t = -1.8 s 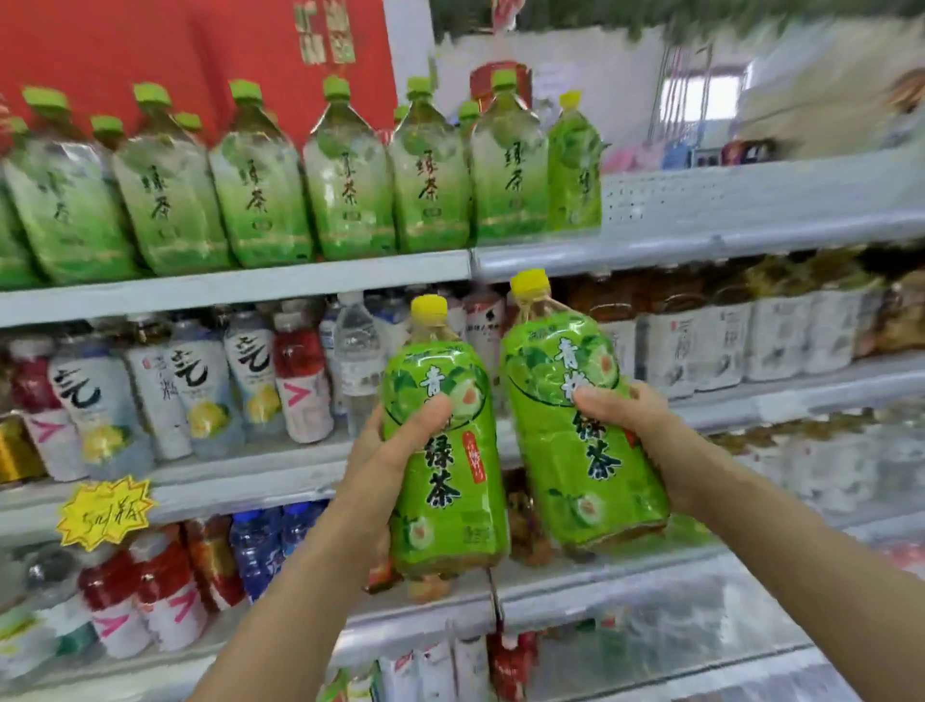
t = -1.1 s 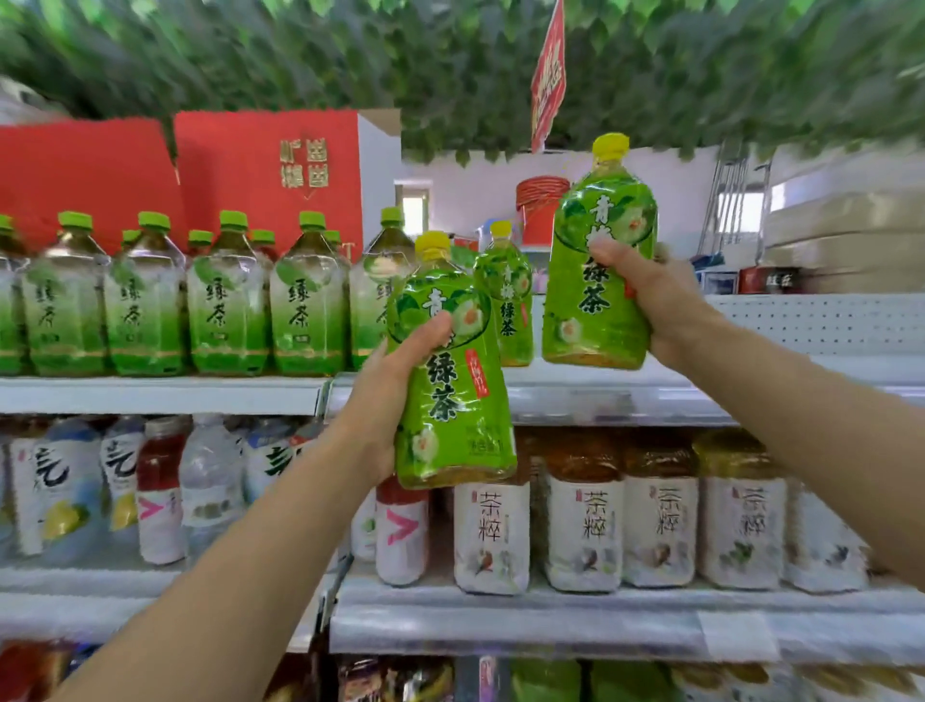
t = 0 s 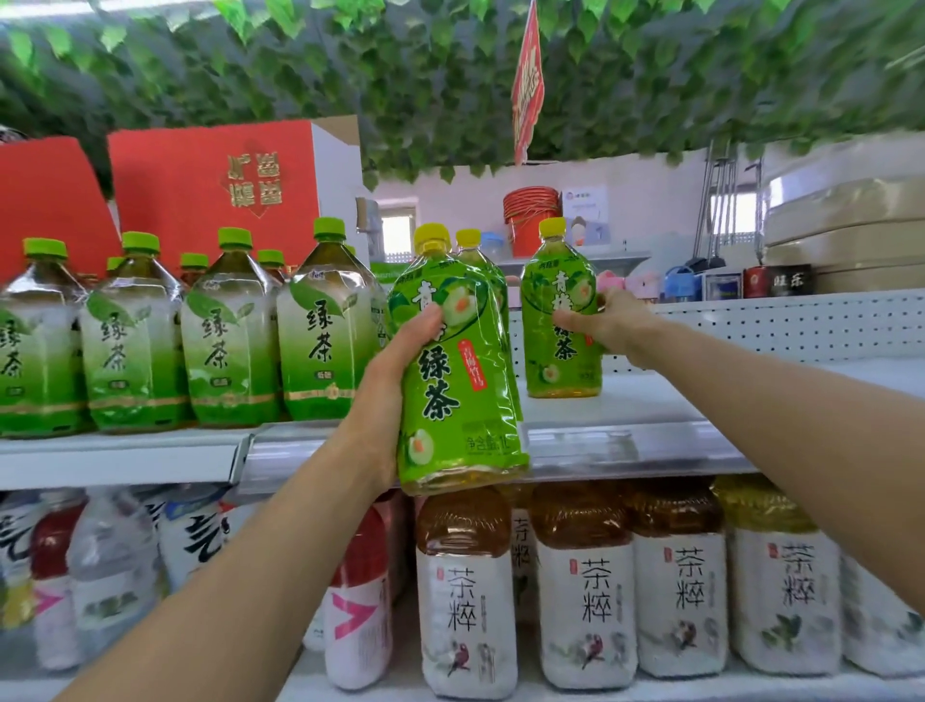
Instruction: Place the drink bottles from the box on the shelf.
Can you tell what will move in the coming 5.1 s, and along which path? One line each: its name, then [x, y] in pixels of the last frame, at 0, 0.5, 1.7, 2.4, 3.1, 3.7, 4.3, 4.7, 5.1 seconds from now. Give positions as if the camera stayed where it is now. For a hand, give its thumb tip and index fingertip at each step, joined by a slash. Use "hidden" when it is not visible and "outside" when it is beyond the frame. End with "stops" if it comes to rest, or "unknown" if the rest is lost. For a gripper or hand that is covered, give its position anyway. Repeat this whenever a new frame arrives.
yellow-capped plum green tea bottle: [452, 365] [453, 366] [642, 285] [645, 307] [626, 311] [625, 311] [618, 309] [621, 309] [630, 308]
yellow-capped plum green tea bottle: [481, 275] [481, 275] [483, 318] [474, 319] [475, 318] [476, 319] [475, 317] [477, 317] [482, 322]
left hand: [447, 318]/[486, 338] [444, 319]/[484, 339] [495, 277]/[459, 285] [519, 360]/[424, 322] [497, 350]/[469, 332] [483, 364]/[471, 350] [472, 376]/[458, 342] [500, 375]/[448, 345] [495, 423]/[465, 354]
right hand: [548, 315]/[561, 309] [541, 316]/[543, 318] [596, 349]/[642, 295] [608, 354]/[679, 307] [596, 358]/[649, 324] [595, 356]/[650, 325] [590, 357]/[644, 327] [601, 368]/[617, 349] [578, 392]/[595, 332]

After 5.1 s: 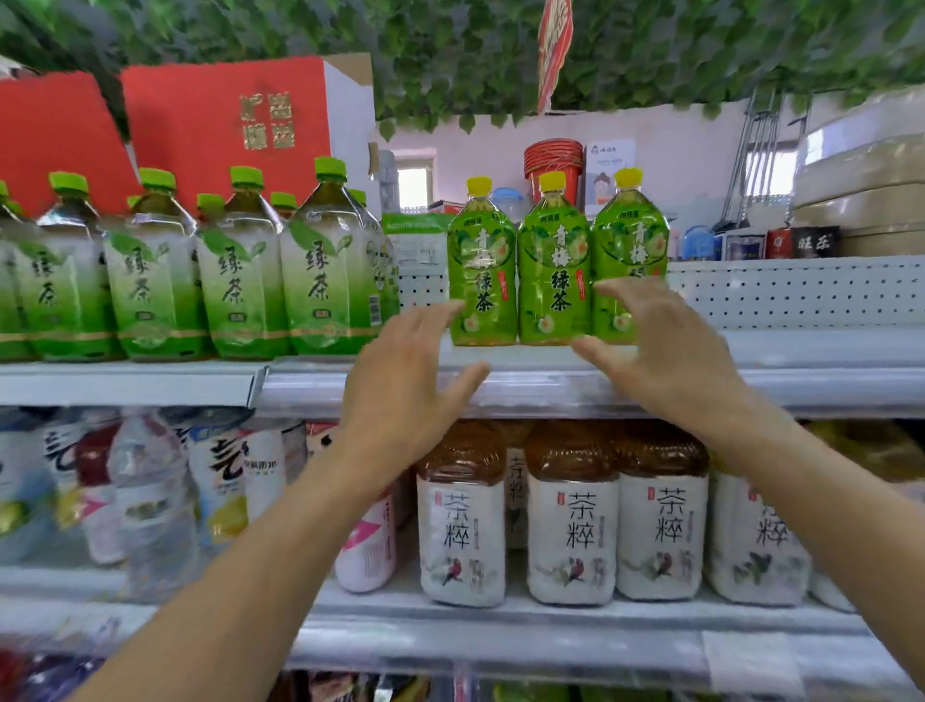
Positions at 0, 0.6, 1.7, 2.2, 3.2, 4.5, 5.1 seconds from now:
yellow-capped plum green tea bottle: hidden hidden outside outside outside outside [598, 629]
left hand: [489, 364]/[464, 298] outside/[25, 665] outside outside outside outside [625, 613]/[642, 538]
right hand: [571, 339]/[594, 282] outside/[146, 651] outside outside unknown

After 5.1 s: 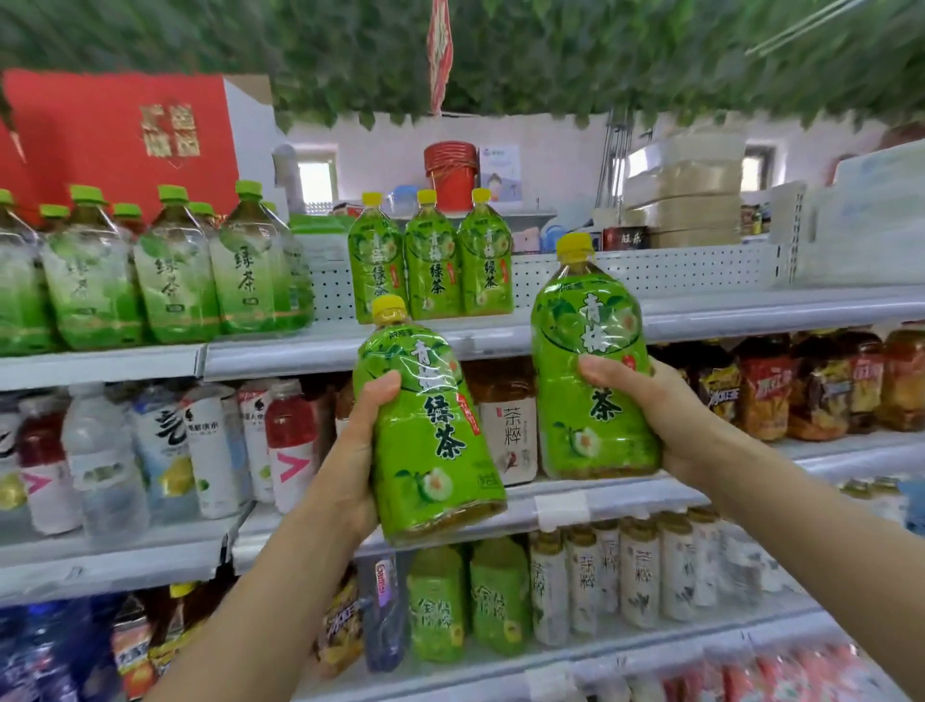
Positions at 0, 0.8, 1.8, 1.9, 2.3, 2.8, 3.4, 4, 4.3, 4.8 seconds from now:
yellow-capped plum green tea bottle: [423, 424] [451, 269] [445, 271] [443, 270] [451, 260] [394, 222] [374, 256] [357, 250] [362, 260] [362, 260]
yellow-capped plum green tea bottle: [593, 362] [571, 242] [535, 254] stops
left hand: [419, 394]/[447, 389] [444, 230]/[476, 239] [438, 228]/[472, 230] [437, 227]/[473, 229] [458, 232]/[472, 240] [352, 208]/[365, 211] [309, 242]/[339, 252] [330, 266]/[315, 248] [268, 385]/[241, 340] outside
right hand: [578, 371]/[572, 358] [551, 246]/[579, 237] [524, 266]/[524, 259] [526, 261]/[539, 250] [454, 285]/[450, 282] [349, 255]/[407, 230] [335, 308]/[407, 259] [340, 314]/[380, 273] [327, 405]/[339, 342] outside/[35, 598]

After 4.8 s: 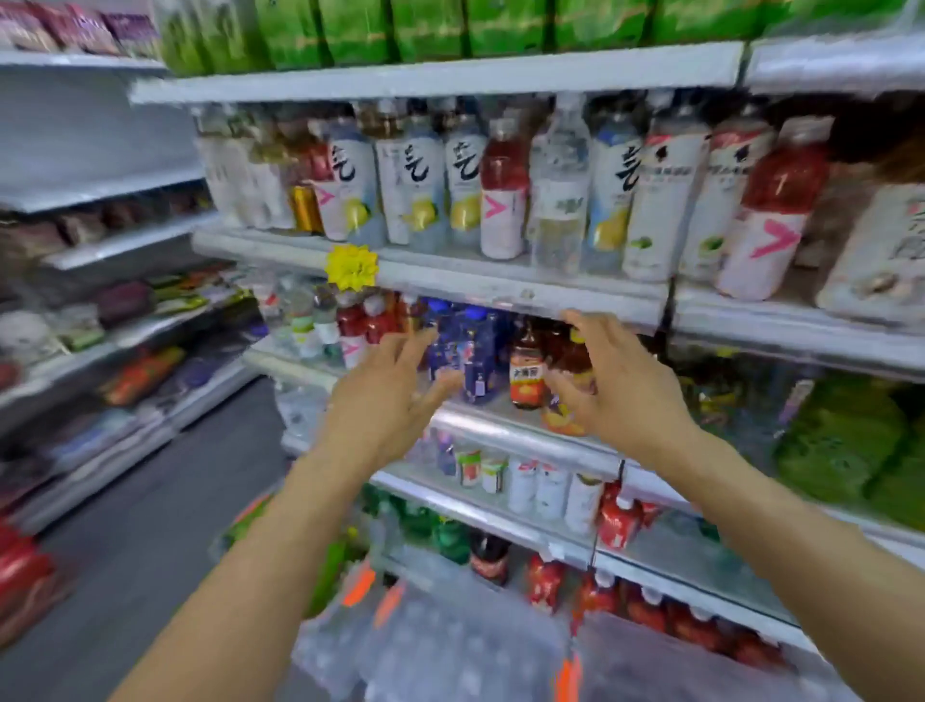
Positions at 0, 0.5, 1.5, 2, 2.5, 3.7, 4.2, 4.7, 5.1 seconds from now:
yellow-capped plum green tea bottle: hidden hidden [264, 507] [265, 521] [263, 491] [556, 521] outside outside outside
yellow-capped plum green tea bottle: hidden [242, 523] [316, 566] [321, 582] [316, 544] [683, 622] outside outside outside
left hand: [455, 372]/[427, 324] [238, 457]/[241, 444] [266, 529]/[260, 502] [268, 545]/[258, 521] [263, 493]/[279, 500] [584, 479]/[631, 532] outside outside outside
right hand: [548, 368]/[564, 306] [331, 466]/[351, 441] [274, 582]/[321, 582] [281, 596]/[323, 594] [288, 556]/[314, 560] [670, 638]/[719, 601] outside outside outside

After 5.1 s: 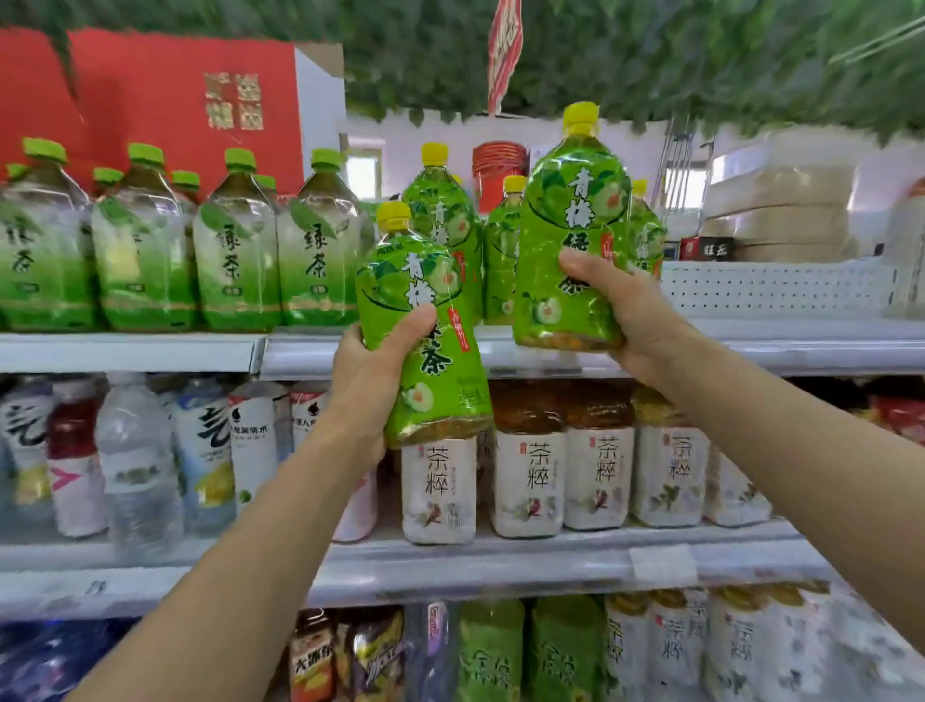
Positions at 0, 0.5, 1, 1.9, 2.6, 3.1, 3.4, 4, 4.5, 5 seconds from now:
yellow-capped plum green tea bottle: [421, 330] [415, 305] [426, 306] [647, 205] [599, 245] [607, 245] [609, 254] stops
yellow-capped plum green tea bottle: [574, 234] [523, 241] [523, 243] [532, 242] [521, 237] [525, 237] [528, 251] stops
left hand: [439, 313]/[408, 318] [440, 277]/[387, 295] [461, 277]/[391, 293] [576, 273]/[497, 219] [561, 300]/[484, 231] [563, 301]/[495, 229] [573, 319]/[519, 247] [222, 601]/[167, 508] outside outside
right hand: [550, 261]/[568, 259] [511, 271]/[543, 254] [515, 274]/[571, 234] [608, 258]/[653, 215] [577, 295]/[638, 247] [575, 305]/[635, 263] [592, 316]/[649, 251] [319, 608]/[353, 515] outside outside

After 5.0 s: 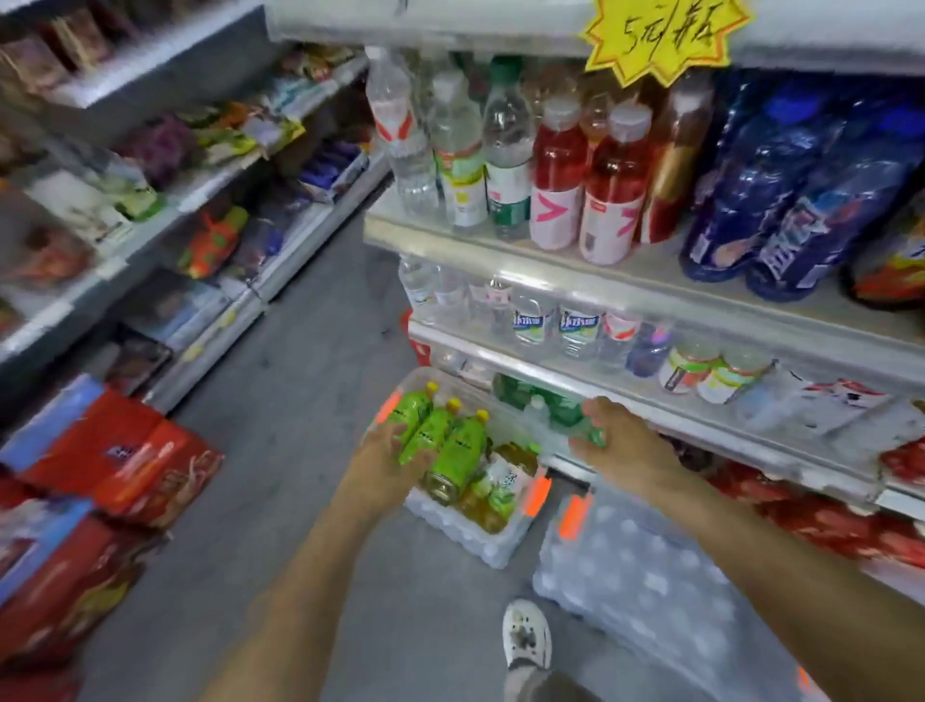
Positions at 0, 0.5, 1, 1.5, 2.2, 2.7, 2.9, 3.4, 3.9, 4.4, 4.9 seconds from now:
yellow-capped plum green tea bottle: [409, 414] [409, 414] [405, 407] [407, 411] [393, 427] [436, 403] [490, 380] outside hidden hidden hidden
yellow-capped plum green tea bottle: [458, 456] [458, 456] [461, 447] [486, 479] [486, 483] [502, 442] [571, 433] outside hidden hidden hidden
left hand: [426, 455]/[408, 435] [393, 438]/[382, 429] [402, 442]/[392, 405] [409, 444]/[391, 403] [403, 434]/[388, 398] [428, 411]/[435, 405] [460, 410]/[477, 394] outside unknown
right hand: [571, 439]/[581, 409] [489, 463]/[505, 462] [428, 445]/[485, 441] [453, 480]/[497, 481] [460, 470]/[494, 481] [469, 436]/[497, 442] [537, 448]/[552, 426] outside unknown

